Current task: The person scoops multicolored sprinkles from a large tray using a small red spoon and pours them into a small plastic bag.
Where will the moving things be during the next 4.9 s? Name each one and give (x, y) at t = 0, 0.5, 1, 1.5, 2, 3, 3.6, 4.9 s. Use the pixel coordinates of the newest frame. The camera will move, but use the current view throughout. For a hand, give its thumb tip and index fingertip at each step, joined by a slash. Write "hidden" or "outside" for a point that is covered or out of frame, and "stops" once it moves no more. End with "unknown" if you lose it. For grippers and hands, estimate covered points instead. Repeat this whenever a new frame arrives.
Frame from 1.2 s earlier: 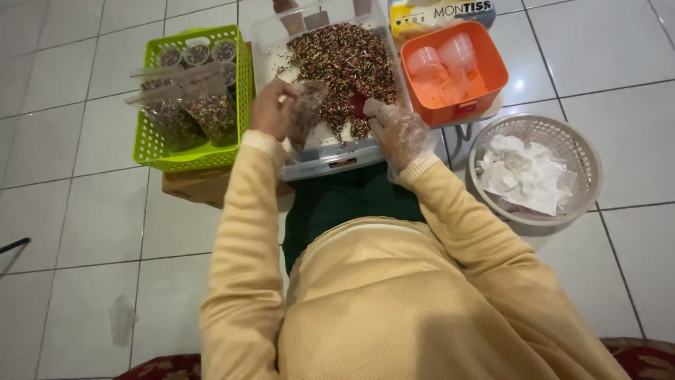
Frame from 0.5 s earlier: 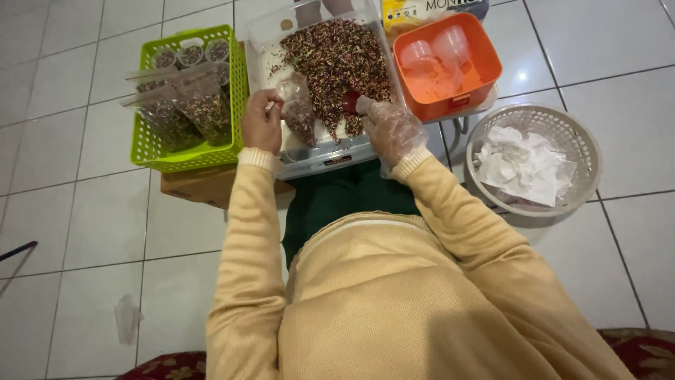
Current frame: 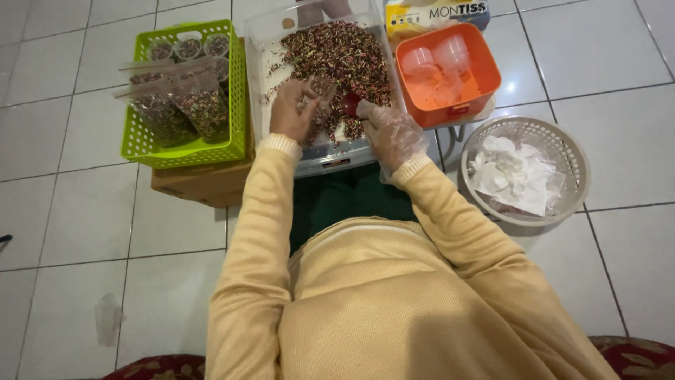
small red spoon: (353, 104) (350, 102) (361, 90) (344, 89) (331, 84) (323, 90) (325, 108) (340, 96)
left hand: (317, 105)/(313, 97) (324, 137)/(298, 98) (309, 127)/(288, 104) (314, 126)/(292, 107) (301, 113)/(296, 106) (314, 109)/(304, 106) (303, 109)/(303, 112) (302, 110)/(303, 112)
right hand: (355, 111)/(359, 110) (358, 117)/(363, 116) (374, 86)/(365, 86) (371, 89)/(359, 78) (351, 90)/(344, 84) (346, 94)/(339, 91) (343, 97)/(332, 96) (357, 84)/(352, 87)

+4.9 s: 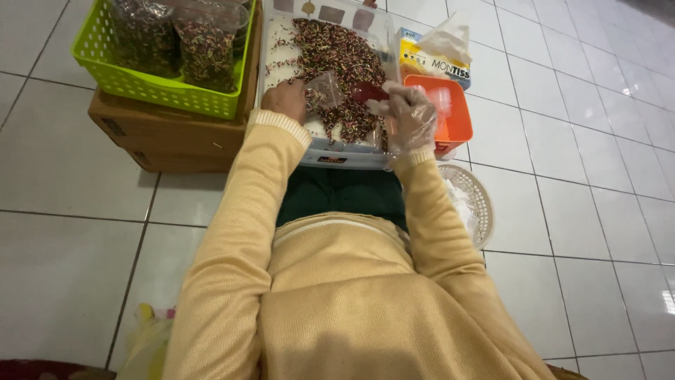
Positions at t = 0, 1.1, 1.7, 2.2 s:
small red spoon: (367, 93) (361, 85) (358, 98) (366, 74)
right hand: (388, 88)/(381, 88) (381, 89)/(374, 85) (368, 95)/(362, 91) (393, 81)/(384, 79)

